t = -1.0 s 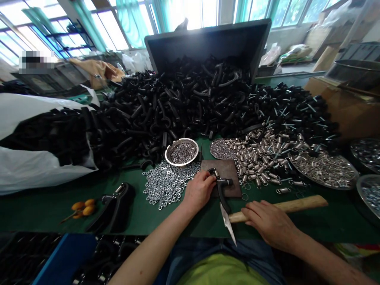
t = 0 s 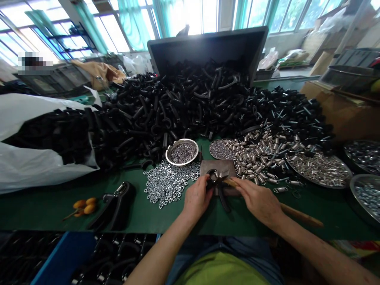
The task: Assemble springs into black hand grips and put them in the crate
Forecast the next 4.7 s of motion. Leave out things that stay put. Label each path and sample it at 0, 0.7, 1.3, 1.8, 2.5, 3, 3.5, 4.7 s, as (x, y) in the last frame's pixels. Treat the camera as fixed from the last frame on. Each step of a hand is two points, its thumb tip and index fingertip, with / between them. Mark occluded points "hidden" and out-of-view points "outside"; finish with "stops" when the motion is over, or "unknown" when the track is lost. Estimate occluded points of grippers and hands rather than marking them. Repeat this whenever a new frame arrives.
black hand grip with spring: (219, 189) (215, 185) (219, 184) (218, 179) (218, 184) stops
wooden-handled hammer: (261, 199) (276, 214) (274, 219) stops
left hand: (209, 190)/(210, 177) (209, 186)/(211, 176) (226, 202)/(216, 181) (220, 183)/(217, 175) (219, 150)/(220, 150) (211, 164)/(209, 165) (206, 173)/(204, 174) (217, 151)/(218, 151)
right hand: (240, 190)/(233, 181) (260, 211)/(249, 199) (245, 197)/(239, 191) (227, 151)/(227, 153) (229, 150)/(227, 149) (221, 166)/(220, 167) (221, 168)/(219, 169) (225, 157)/(223, 157)

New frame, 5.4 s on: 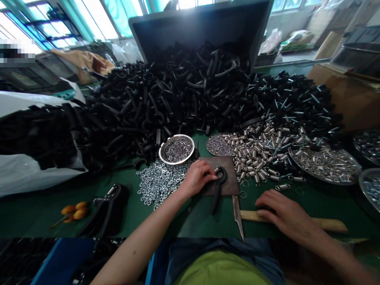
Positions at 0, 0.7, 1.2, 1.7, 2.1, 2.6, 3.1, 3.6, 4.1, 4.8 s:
wooden-handled hammer: (280, 219) (274, 194) (267, 179) (265, 186) (265, 189) (269, 194) (268, 195) (267, 197) stops
left hand: (217, 177)/(214, 177) (219, 179)/(214, 177) (220, 179)/(213, 176) (221, 180)/(213, 177) (221, 180)/(213, 178) (220, 182)/(213, 179) (220, 182)/(213, 179) (219, 185)/(214, 178) (215, 180)/(213, 177) (216, 178)/(211, 179)
right hand: (259, 209)/(256, 209) (256, 185)/(246, 178) (247, 168)/(239, 157) (249, 176)/(240, 167) (255, 180)/(246, 172) (256, 184)/(246, 174) (253, 186)/(243, 176) (252, 189)/(243, 178) (246, 188)/(237, 179) (249, 189)/(240, 179)

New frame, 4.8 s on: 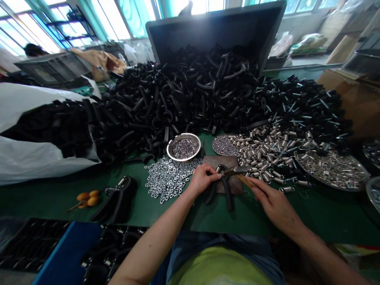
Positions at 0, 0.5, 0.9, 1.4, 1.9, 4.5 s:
wooden-handled hammer: (270, 198) (271, 199) (271, 200) (269, 202) (276, 197) (265, 213)
left hand: (221, 176)/(216, 176) (221, 176)/(216, 176) (219, 176)/(217, 176) (215, 188)/(211, 185) (216, 193)/(213, 189) (205, 131)/(212, 129)
right hand: (254, 187)/(245, 178) (255, 188)/(246, 179) (254, 188)/(246, 179) (246, 188)/(236, 175) (254, 186)/(242, 170) unknown

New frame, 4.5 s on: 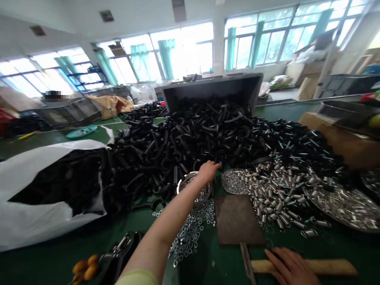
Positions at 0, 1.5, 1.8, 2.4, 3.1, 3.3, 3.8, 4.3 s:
black plastic grip handle: hidden (187, 244) (195, 248) (179, 246) (163, 269) (158, 277) (157, 277) (153, 275)
steel coil spring: hidden (309, 237) (276, 244) (237, 254) (196, 282) outside (199, 265) (205, 284)
left hand: (214, 171)/(220, 168) (198, 246)/(195, 242) (192, 253)/(194, 251) (189, 249)/(187, 243) (175, 255)/(169, 251) (170, 259)/(165, 255) (167, 258)/(163, 254) (164, 257)/(160, 255)

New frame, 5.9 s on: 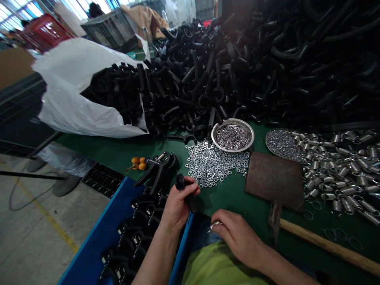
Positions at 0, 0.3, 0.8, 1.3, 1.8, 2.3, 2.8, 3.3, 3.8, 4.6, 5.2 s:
black plastic grip handle: (186, 192) (219, 201) (257, 208) (280, 225) (282, 224) (292, 229) (296, 225) (269, 203) (274, 211) (273, 202) (270, 202)
steel coil spring: (215, 226) (255, 204) (289, 207) (302, 207) (301, 206) (307, 199) (289, 186) (274, 176) (269, 179) (268, 173) (265, 172)
adjusting screw with black knob: hidden hidden hidden hidden hidden hidden hidden outside (325, 207) (290, 195) (286, 195)
left hand: (199, 184)/(194, 180) (235, 197)/(228, 190) (278, 212)/(274, 207) (307, 225)/(291, 218) (312, 230)/(295, 225) (301, 203)/(304, 223) (310, 218)/(301, 227) (269, 179)/(280, 194) (273, 184)/(278, 194) (277, 184)/(277, 193) (275, 183)/(275, 189)
right hand: (214, 223)/(212, 227) (252, 203)/(249, 203) (292, 205)/(284, 202) (307, 211)/(298, 204) (331, 213)/(323, 211) (319, 216)/(313, 218) (322, 212)/(304, 207) outside (326, 211)/(314, 203) (298, 203)/(289, 191) (290, 203)/(284, 187)

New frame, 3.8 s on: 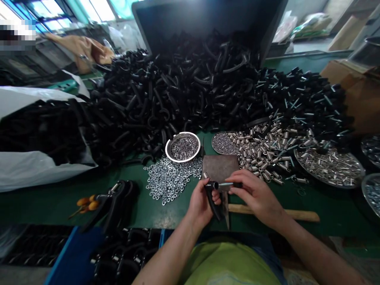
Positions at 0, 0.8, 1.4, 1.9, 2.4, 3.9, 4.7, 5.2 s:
black plastic grip handle: (212, 201) (206, 194) (204, 195) (202, 181) (212, 179) (212, 179) (213, 180) (210, 176)
steel coil spring: (206, 177) (201, 172) (198, 173) (203, 166) hidden hidden (217, 169) (217, 168)
adjusting screw with black knob: (231, 185) (215, 184) (213, 185) (214, 181) (216, 180) (215, 180) (216, 181) (214, 176)
left hand: (210, 179)/(213, 186) (207, 179)/(209, 186) (204, 179)/(207, 183) (209, 177)/(201, 175) (219, 189)/(211, 175) (218, 189)/(211, 175) (219, 190)/(216, 171) (221, 183)/(212, 168)
right hand: (232, 188)/(225, 185) (218, 189)/(215, 182) (213, 191)/(212, 180) (214, 176)/(214, 180) (197, 152)/(194, 154) (213, 166)/(215, 169) (225, 146)/(225, 147) (230, 148)/(228, 147)

